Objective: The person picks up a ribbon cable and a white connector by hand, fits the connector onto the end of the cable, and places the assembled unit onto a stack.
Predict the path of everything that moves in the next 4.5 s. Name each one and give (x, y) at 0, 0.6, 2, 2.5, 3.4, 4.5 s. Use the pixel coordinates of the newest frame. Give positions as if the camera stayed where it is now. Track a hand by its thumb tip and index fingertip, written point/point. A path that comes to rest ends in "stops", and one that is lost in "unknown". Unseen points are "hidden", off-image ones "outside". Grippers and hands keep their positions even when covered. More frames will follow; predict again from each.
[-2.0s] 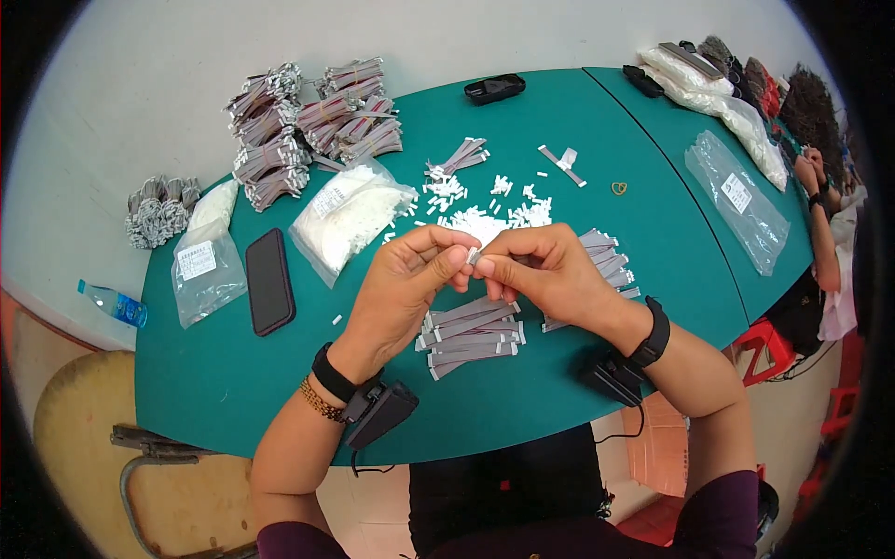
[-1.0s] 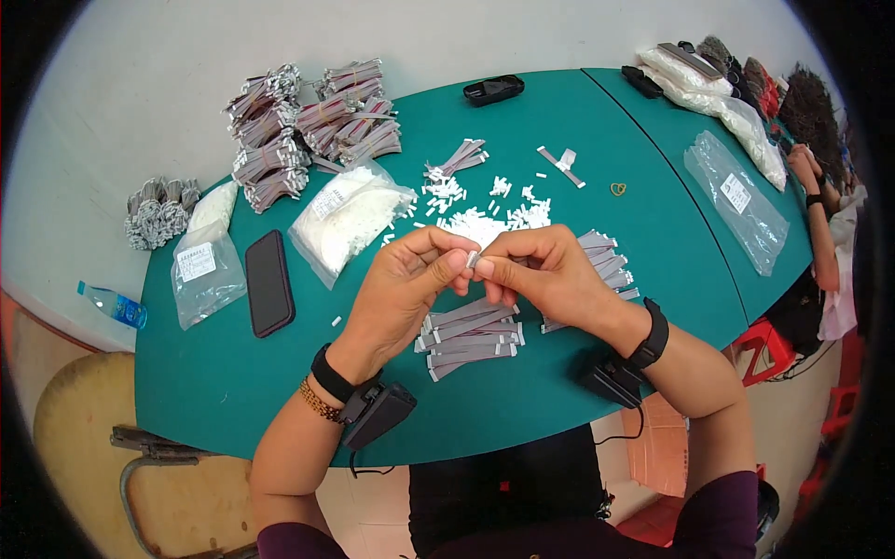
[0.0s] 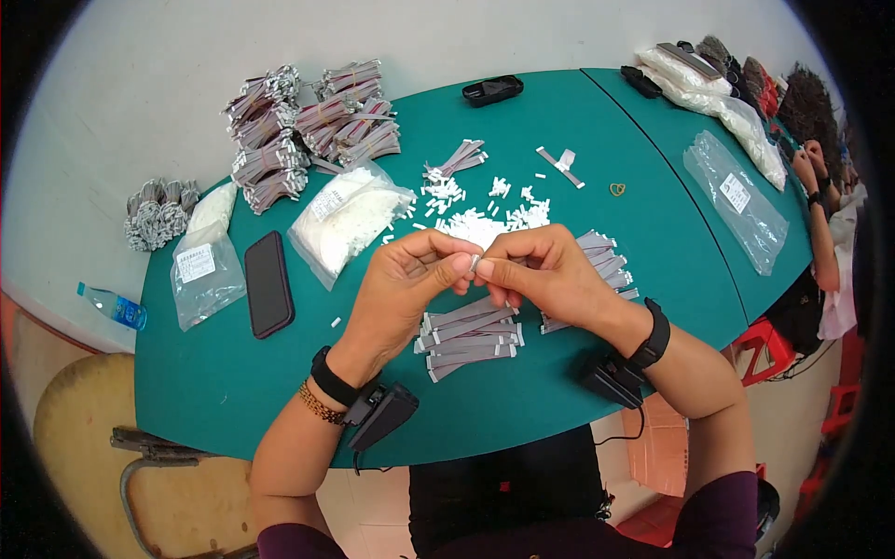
grey ribbon cable: (478, 264) (480, 264) (473, 265) (475, 269) (503, 280) (483, 264)
left hand: (466, 261)/(475, 252) (466, 252)/(478, 254) (457, 246)/(451, 276) (465, 252)/(456, 284) (468, 248)/(470, 265) (470, 263)/(472, 262)
right hand: (482, 269)/(481, 289) (484, 269)/(486, 288) (481, 273)/(485, 294) (477, 281)/(479, 286) (487, 258)/(490, 277) (484, 266)/(487, 264)

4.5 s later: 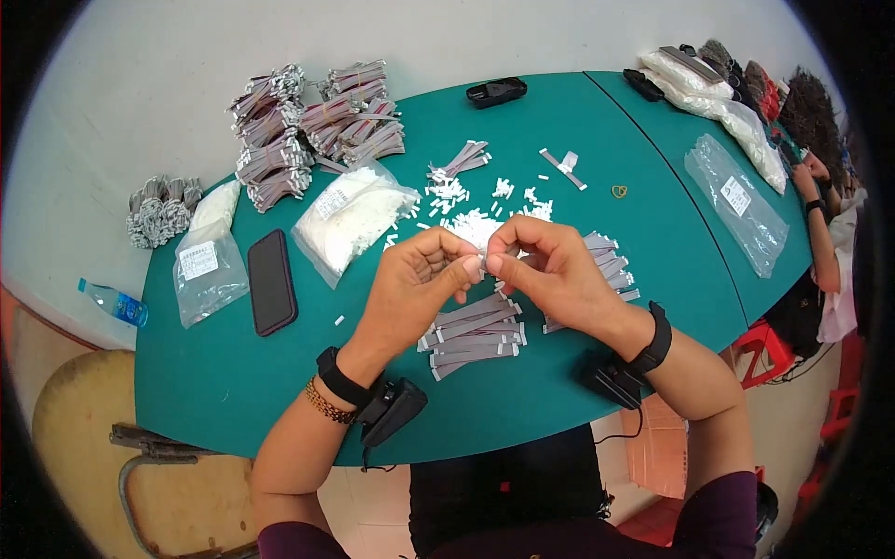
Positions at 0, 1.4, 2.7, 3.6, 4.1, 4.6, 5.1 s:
grey ribbon cable: (487, 264) (512, 282) (483, 283) (485, 356) stops
small white connector: (482, 260) (471, 254) (438, 271) (456, 382) stops
grey ribbon cable: hidden hidden hidden hidden (599, 308) (599, 307) (573, 250)
left hand: (475, 262)/(476, 261) (467, 254)/(467, 250) (441, 228)/(434, 259) (493, 315)/(471, 301) (480, 283)/(461, 289) (479, 282)/(464, 289) (484, 285)/(476, 278)
right hand: (488, 266)/(491, 263) (491, 257)/(492, 278) (494, 281)/(504, 293) (590, 279)/(587, 270) (589, 285)/(590, 273) (616, 288)/(606, 276) (602, 254)/(607, 246)

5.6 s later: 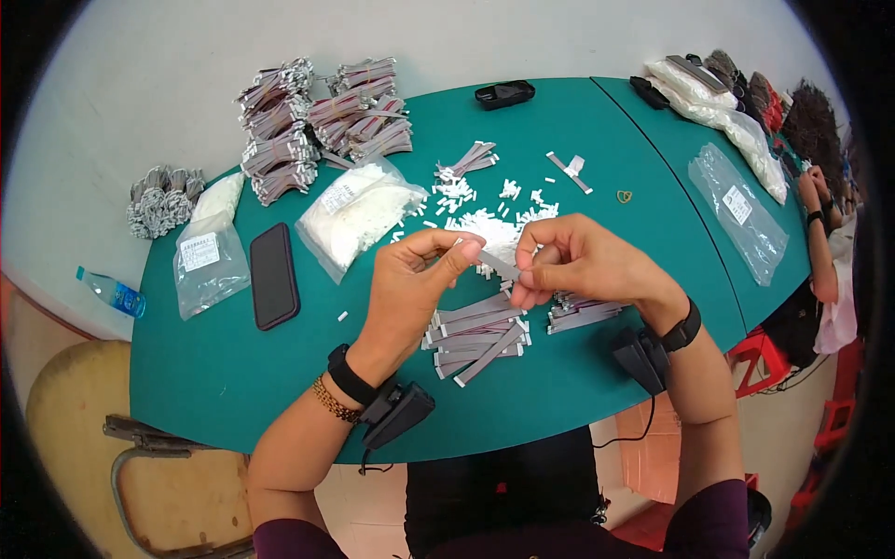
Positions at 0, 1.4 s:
grey ribbon cable: (499, 264) (521, 286)
right hand: (522, 273)/(526, 276) (496, 261)/(493, 275)

